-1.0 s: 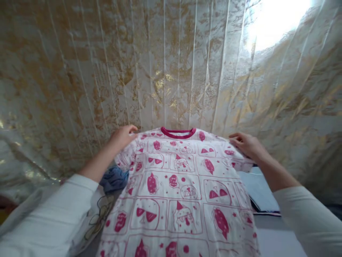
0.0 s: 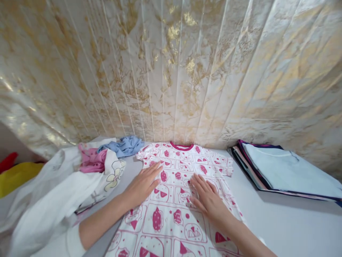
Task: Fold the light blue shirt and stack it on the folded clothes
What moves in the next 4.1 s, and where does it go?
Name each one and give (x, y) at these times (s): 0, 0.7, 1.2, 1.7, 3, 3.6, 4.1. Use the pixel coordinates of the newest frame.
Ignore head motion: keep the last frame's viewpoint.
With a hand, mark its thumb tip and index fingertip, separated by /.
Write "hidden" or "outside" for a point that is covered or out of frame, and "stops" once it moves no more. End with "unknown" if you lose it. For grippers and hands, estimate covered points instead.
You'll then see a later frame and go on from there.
left hand: (159, 178)/(163, 166) (151, 204)/(155, 181) (156, 196)/(160, 180) (152, 200)/(154, 183) (183, 181)/(183, 169) (161, 169)/(162, 159) (157, 237)/(167, 213)
right hand: (193, 192)/(191, 176) outside/(166, 251) outside (192, 228)/(183, 221) (203, 187)/(202, 174) (194, 190)/(193, 175) outside/(173, 230)

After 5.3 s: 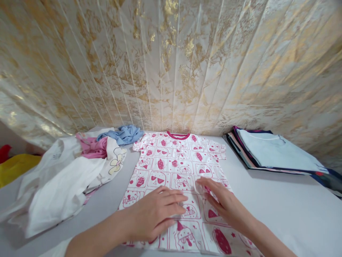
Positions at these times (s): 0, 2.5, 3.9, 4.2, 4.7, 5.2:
white T-shirt with pink cartoon print: (181, 180) (182, 152) (178, 163) (181, 167) (179, 165) (179, 164)
left hand: (177, 225)/(188, 218) (143, 112)/(143, 112) (160, 172)/(158, 160) (161, 180)/(159, 165) (170, 178)/(176, 169) (169, 159)/(170, 159)
right hand: (205, 194)/(196, 185) (226, 101)/(221, 100) (215, 177)/(209, 166) (229, 183)/(227, 183) (191, 168)/(184, 164) (186, 159)/(184, 158)

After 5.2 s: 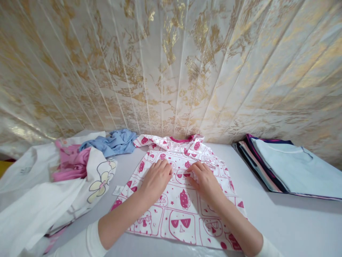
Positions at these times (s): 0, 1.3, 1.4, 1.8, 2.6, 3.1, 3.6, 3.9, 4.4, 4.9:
white T-shirt with pink cartoon print: (182, 183) (182, 186) (183, 186) (184, 184) (184, 185) (184, 188) stops
left hand: (169, 176)/(171, 176) (174, 220)/(174, 228) (175, 225)/(174, 229) (162, 221)/(167, 226) (146, 222)/(163, 219) (115, 230)/(132, 235) (118, 230)/(130, 228) (111, 228)/(121, 232) (106, 231)/(112, 241) outside/(156, 239)
right hand: (191, 176)/(188, 175) (181, 228)/(184, 226) (190, 229)/(187, 231) (204, 231)/(196, 238) (213, 238)/(198, 232) (217, 244)/(206, 239) (150, 237)/(148, 237) (149, 230)/(148, 237) (149, 241)/(148, 245) (176, 208)/(165, 194)

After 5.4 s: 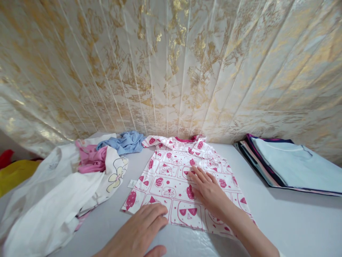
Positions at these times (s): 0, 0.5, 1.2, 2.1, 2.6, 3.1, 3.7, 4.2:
white T-shirt with pink cartoon print: (187, 181) (187, 181) (187, 181) (187, 181) (187, 181) (189, 187) (181, 206) (182, 200)
left hand: (169, 250)/(172, 224) (186, 234)/(192, 220) outside/(222, 239) outside/(237, 239) outside/(238, 237) outside outside (209, 250)/(210, 215)
right hand: (194, 188)/(186, 174) (201, 198)/(194, 180) (212, 185)/(208, 170) (228, 209)/(214, 188) (216, 167)/(210, 162) (219, 182)/(213, 168) (207, 195)/(198, 179) (206, 189)/(205, 171)

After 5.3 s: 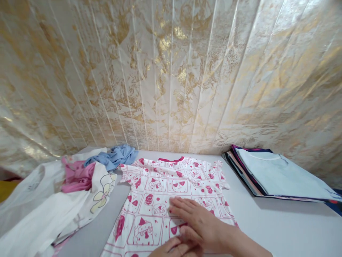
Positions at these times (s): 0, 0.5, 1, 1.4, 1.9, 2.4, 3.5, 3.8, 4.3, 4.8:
right hand: (182, 229)/(171, 207) (150, 232)/(139, 209) (177, 191)/(173, 177) (182, 199)/(179, 182) (195, 160)/(194, 159) (194, 158)/(193, 160) (192, 159)/(192, 159) (194, 158)/(192, 159) (174, 187)/(170, 173) (207, 175)/(209, 166)

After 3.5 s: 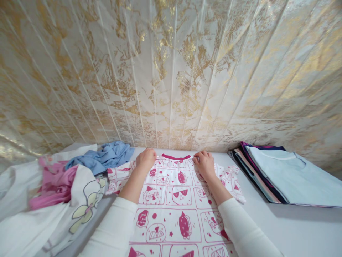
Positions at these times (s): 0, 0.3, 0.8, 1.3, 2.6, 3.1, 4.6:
white T-shirt with pink cartoon print: (175, 206) (175, 206) (175, 205) (177, 204) (176, 213) (176, 214) (177, 218)
left hand: (157, 157)/(155, 154) (158, 156)/(155, 153) (156, 154)/(155, 155) (159, 156)/(156, 153) (158, 227)/(160, 198) (158, 191)/(159, 175) outside
right hand: (195, 157)/(195, 157) (197, 156)/(195, 157) (176, 192)/(170, 175) (213, 176)/(215, 165) (195, 242)/(190, 208) (203, 198)/(203, 180) outside/(202, 243)

